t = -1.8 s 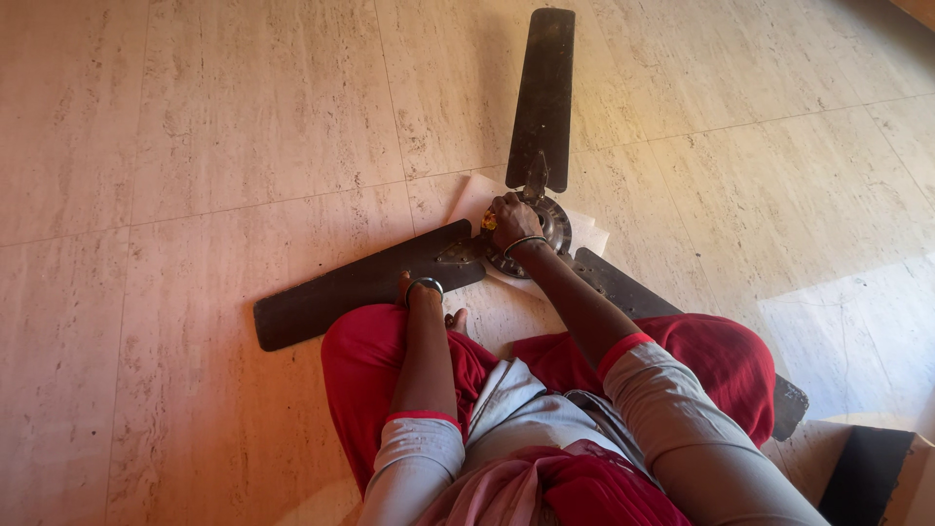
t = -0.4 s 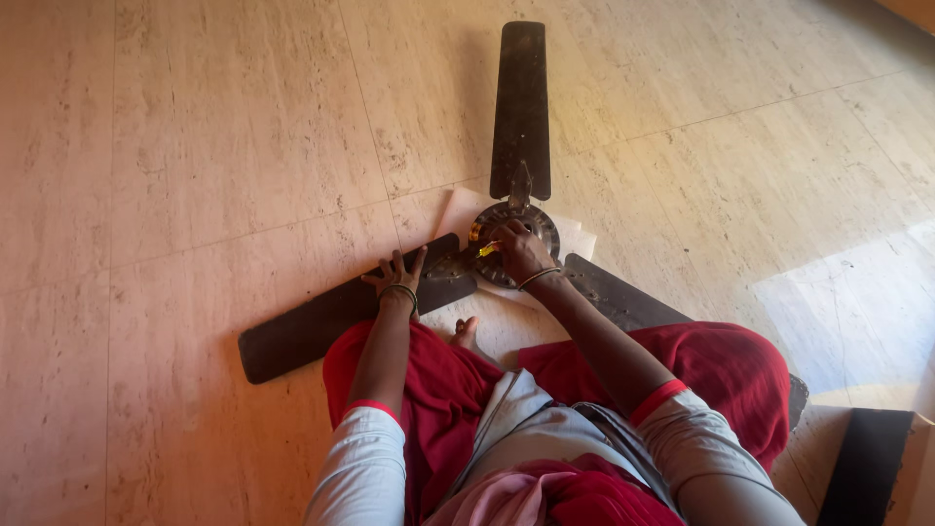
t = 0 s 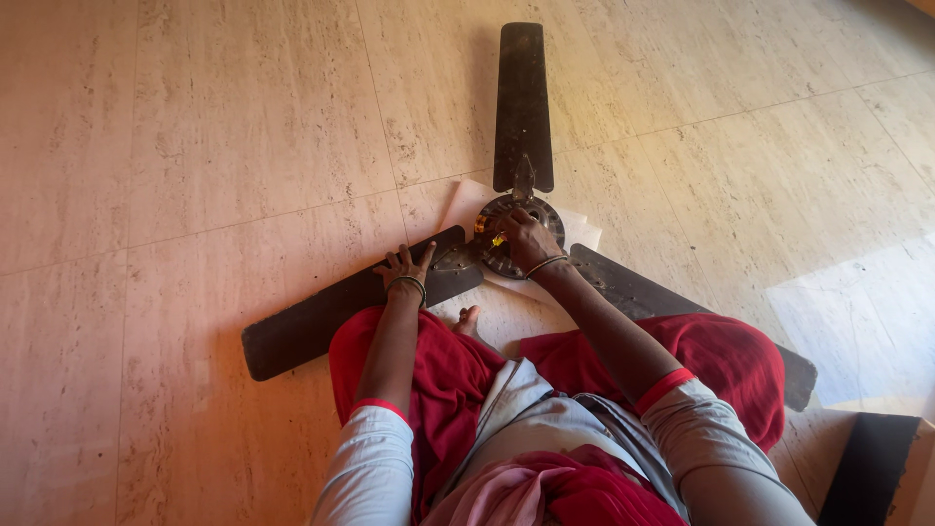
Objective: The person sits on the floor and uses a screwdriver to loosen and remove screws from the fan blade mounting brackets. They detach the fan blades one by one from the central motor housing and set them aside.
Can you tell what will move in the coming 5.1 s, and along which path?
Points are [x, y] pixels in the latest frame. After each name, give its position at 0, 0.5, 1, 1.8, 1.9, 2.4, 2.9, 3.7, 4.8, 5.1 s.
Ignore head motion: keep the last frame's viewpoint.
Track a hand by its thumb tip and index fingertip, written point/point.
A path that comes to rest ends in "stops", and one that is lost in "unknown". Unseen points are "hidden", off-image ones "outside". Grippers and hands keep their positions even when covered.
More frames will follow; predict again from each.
left hand: [421, 306]/[429, 240] [426, 300]/[433, 241] [428, 300]/[433, 241] [426, 307]/[432, 240] [426, 308]/[433, 240] [426, 308]/[433, 240] [427, 308]/[433, 240] [428, 310]/[433, 240] [443, 311]/[436, 246] [441, 294]/[440, 245]
right hand: [506, 235]/[499, 226] [498, 238]/[496, 224] [498, 238]/[492, 228] [493, 232]/[487, 226] [490, 229]/[485, 226] [488, 228]/[482, 220] [486, 228]/[484, 225] [490, 228]/[487, 223] stops

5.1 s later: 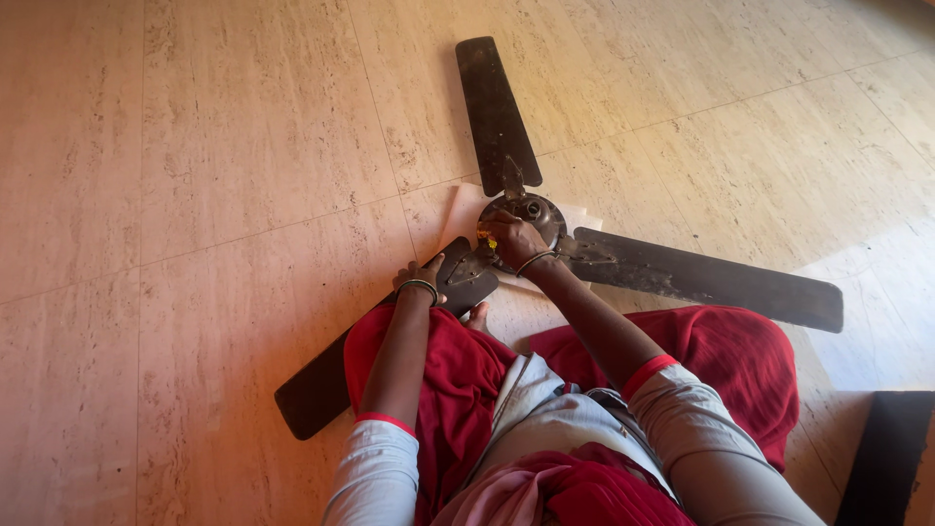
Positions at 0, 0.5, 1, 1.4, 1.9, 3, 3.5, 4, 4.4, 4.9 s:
left hand: [444, 301]/[440, 253] [442, 295]/[440, 255] [447, 293]/[439, 254] [442, 290]/[421, 275] [438, 285]/[419, 273] [487, 248]/[480, 229] [489, 250]/[482, 238] [482, 236]/[486, 215] [482, 236]/[482, 219] [489, 235]/[488, 224]
right hand: [491, 236]/[482, 229] [498, 241]/[494, 234] [497, 243]/[494, 233] [492, 237]/[492, 226] [495, 235]/[485, 227] [490, 231]/[484, 227] [489, 239]/[478, 229] [550, 285]/[541, 273] [601, 274]/[599, 260] [592, 280]/[593, 260]

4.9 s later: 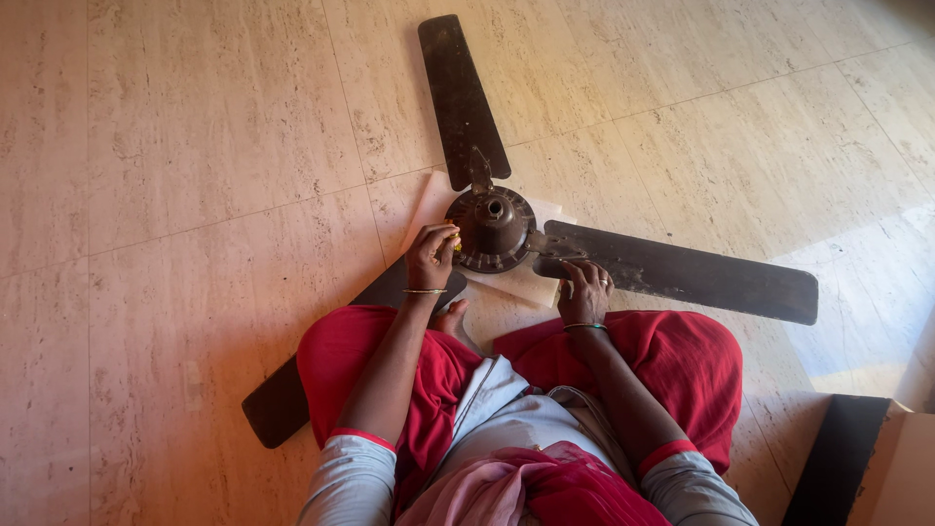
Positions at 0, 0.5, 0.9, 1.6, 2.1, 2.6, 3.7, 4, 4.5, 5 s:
left hand: [457, 237]/[455, 226] [454, 241]/[455, 226] [459, 242]/[456, 231] [463, 242]/[455, 233] [461, 242]/[451, 232] [462, 247]/[457, 240] [465, 251]/[452, 236] [459, 249]/[451, 237] [463, 251]/[456, 242] [465, 256]/[458, 247]
right hand: [564, 282]/[566, 262] [553, 285]/[569, 258] [554, 284]/[569, 259] [552, 284]/[567, 257] [542, 289]/[562, 256] [550, 296]/[560, 256] [556, 293]/[560, 255] stops

